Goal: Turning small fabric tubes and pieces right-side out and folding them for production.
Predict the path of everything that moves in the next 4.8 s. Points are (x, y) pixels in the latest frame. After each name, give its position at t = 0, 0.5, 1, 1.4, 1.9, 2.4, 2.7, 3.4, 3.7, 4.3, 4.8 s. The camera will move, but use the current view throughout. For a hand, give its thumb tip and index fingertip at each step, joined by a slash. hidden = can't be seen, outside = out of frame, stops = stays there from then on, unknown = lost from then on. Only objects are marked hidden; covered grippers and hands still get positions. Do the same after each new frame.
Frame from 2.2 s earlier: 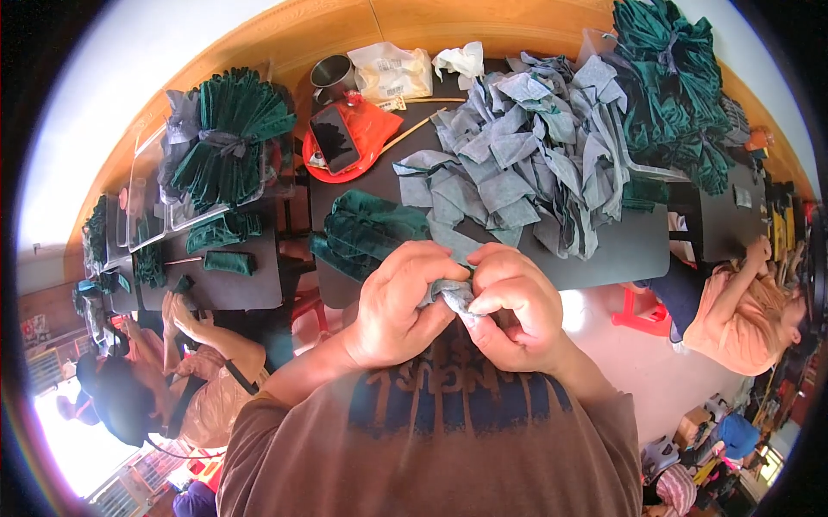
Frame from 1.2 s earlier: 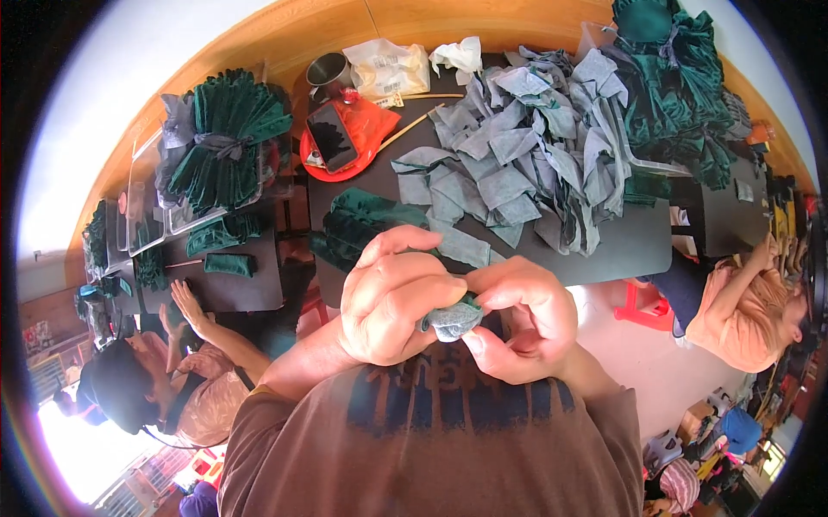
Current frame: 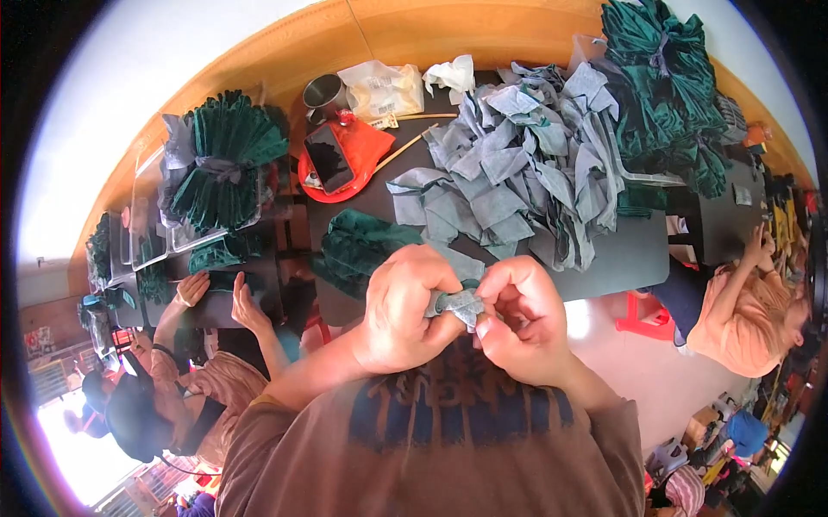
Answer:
green velvet fabric tube with grey lining: (461, 306) (454, 329) (452, 358) (450, 352) (471, 358) (486, 352) (491, 343) (452, 337) (452, 322) (458, 318) (456, 315)
left hand: (463, 301)/(450, 282) (467, 324)/(447, 310) (468, 359)/(451, 330) (465, 357)/(461, 320) (449, 368)/(470, 340) (467, 372)/(469, 355) (476, 362)/(473, 334) (441, 334)/(430, 327) (433, 317)/(428, 311) (443, 324)/(449, 298) (441, 301)/(447, 288)
right hand: (474, 323)/(481, 283) (474, 345)/(484, 324) (469, 359)/(477, 342) (467, 359)/(477, 350) (477, 361)/(490, 349) (485, 358)/(503, 346) (485, 348)/(506, 342) (471, 349)/(470, 340) (463, 332)/(467, 321) (468, 327)/(472, 316) (472, 322)/(477, 304)

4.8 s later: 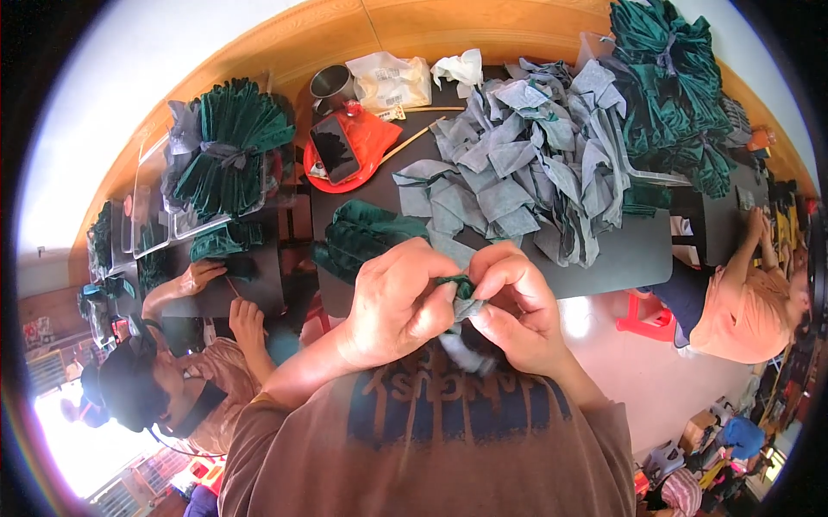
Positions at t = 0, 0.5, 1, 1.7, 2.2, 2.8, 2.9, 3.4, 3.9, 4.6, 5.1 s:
green velvet fabric tube with grey lining: (461, 302) (451, 320) (479, 300) (472, 295) (474, 297) (472, 297) (472, 295) (482, 301) (460, 272) (502, 270) (487, 235)
left hand: (445, 288)/(452, 275) (443, 292)/(433, 291) (457, 293)/(445, 289) (408, 244)/(418, 272) (440, 279)/(436, 270) (397, 258)/(405, 259) (386, 261)/(400, 254) (444, 309)/(464, 285) (442, 287)/(438, 269) (453, 309)/(487, 281) (450, 298)/(483, 230)
right hand: (477, 310)/(483, 292) (472, 306)/(468, 296) (490, 281)/(491, 269) (501, 310)/(497, 287) (507, 316)/(509, 284) (501, 326)/(507, 294) (500, 322)/(510, 291) (487, 314)/(496, 289) (506, 301)/(525, 295) (548, 257)/(493, 252) (480, 268)/(471, 246)

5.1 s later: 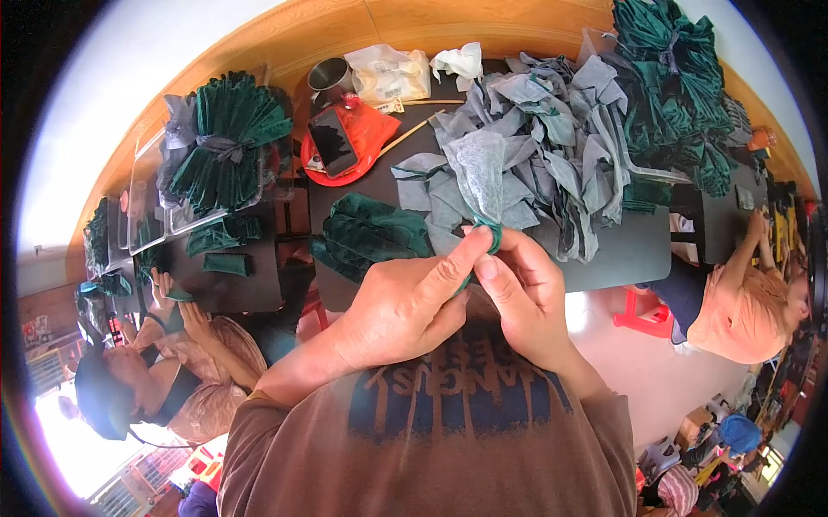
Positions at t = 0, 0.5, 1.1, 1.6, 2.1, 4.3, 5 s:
green velvet fabric tube with grey lining: (489, 230) (473, 254) (489, 265) (478, 244) (463, 252) (466, 303) (459, 285)
left hand: (451, 293)/(486, 225) (463, 350)/(478, 232) (482, 329)/(505, 270) (487, 315)/(498, 243) (449, 253)/(472, 240) (474, 332)/(479, 313) (470, 279)/(458, 258)
right hand: (482, 263)/(473, 241) (467, 288)/(473, 279) (587, 244)/(516, 201) (478, 246)/(452, 236) (474, 283)/(474, 211) (482, 300)/(484, 277) (483, 300)/(487, 283)

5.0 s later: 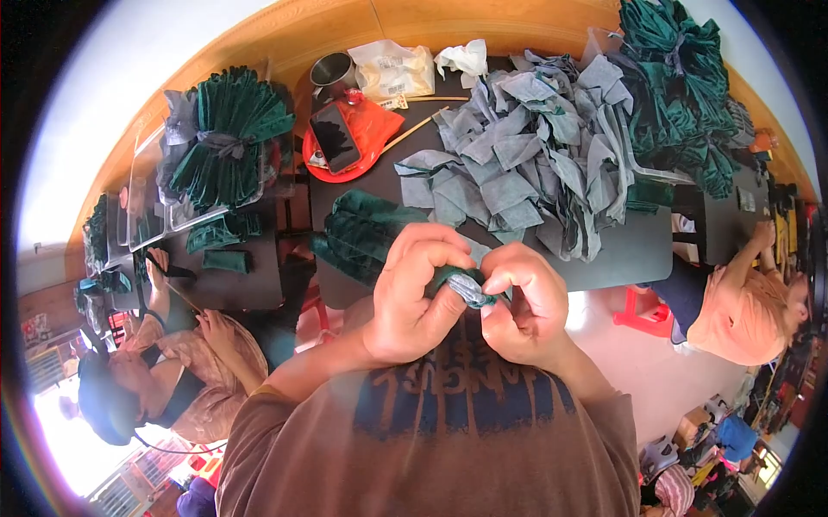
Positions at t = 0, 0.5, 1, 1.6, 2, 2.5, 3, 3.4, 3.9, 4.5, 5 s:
green velvet fabric tube with grey lining: (462, 286) (456, 279) (464, 289) (466, 314) (466, 315) (451, 267) (492, 250) (449, 279) (461, 274) (475, 275) (468, 263)
left hand: (474, 280)/(461, 258) (455, 279)/(453, 256) (441, 311)/(454, 282) (454, 305)/(453, 268) (454, 298)/(460, 290) (445, 261)/(424, 254) (353, 212)/(364, 233) (454, 241)/(482, 263) (477, 306)/(481, 283) (449, 294)/(454, 267) (449, 271)/(444, 263)
right hand: (487, 301)/(491, 285) (479, 301)/(487, 278) (481, 299)/(503, 278) (471, 307)/(497, 289) (471, 303)/(477, 280) (461, 281)/(453, 280) (517, 299)/(538, 302) (452, 351)/(471, 333) (476, 296)/(482, 254) (483, 287)/(486, 249) (485, 280)/(499, 270)

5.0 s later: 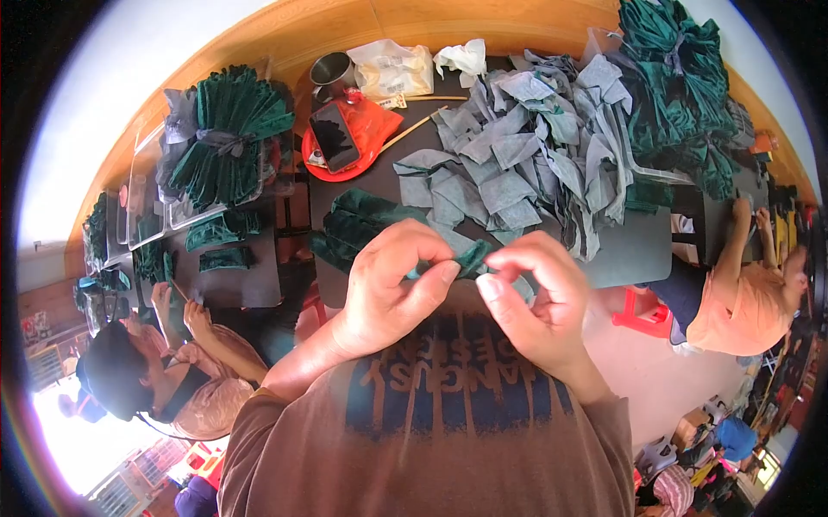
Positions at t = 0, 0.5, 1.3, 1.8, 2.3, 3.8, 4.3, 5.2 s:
green velvet fabric tube with grey lining: (468, 261) (481, 270) (341, 237) (362, 228) (377, 214) stops
grey inside-out fabric tube: (455, 240) (455, 240) (455, 240) (461, 249) (460, 247) (434, 250) (477, 246) (457, 230)
left hand: (449, 270)/(445, 261) (458, 280)/(450, 271) (345, 203)/(351, 196) (390, 238)/(378, 208) (394, 244)/(384, 216) (423, 261)/(443, 240) (456, 280)/(475, 263) (459, 284)/(438, 277)
right hand: (485, 278)/(499, 268) (481, 281)/(495, 283) (457, 272)/(456, 261) (483, 263)/(487, 246) (480, 263)/(483, 249) (464, 278)/(466, 288) (499, 243)/(498, 257) (474, 273)/(479, 274)

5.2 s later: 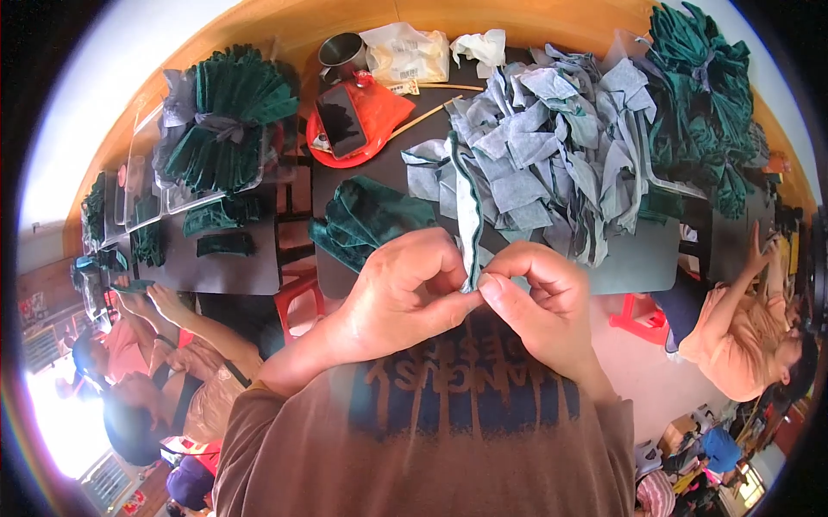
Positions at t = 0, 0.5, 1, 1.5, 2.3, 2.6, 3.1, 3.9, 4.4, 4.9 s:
grey inside-out fabric tube: (470, 239) (487, 268) (492, 269) (493, 257) (509, 224) (506, 232) (494, 245) (493, 242) (514, 249) (489, 232)
left hand: (467, 294)/(446, 286) (464, 306)/(456, 304) (454, 297)/(451, 293) (453, 302)/(478, 290) (472, 347)/(494, 222) (476, 344)/(494, 226) (463, 343)/(490, 242) (455, 303)/(492, 268) (480, 314)/(495, 281) (475, 298)/(491, 240)
right hand: (485, 287)/(489, 288) (486, 303)/(493, 310) (495, 302)/(499, 308) (501, 281)/(500, 291) (491, 266)/(499, 246) (498, 259)/(519, 212) (479, 290)/(492, 279) (536, 298)/(529, 260) (507, 258)/(476, 211) (476, 252)/(434, 219)

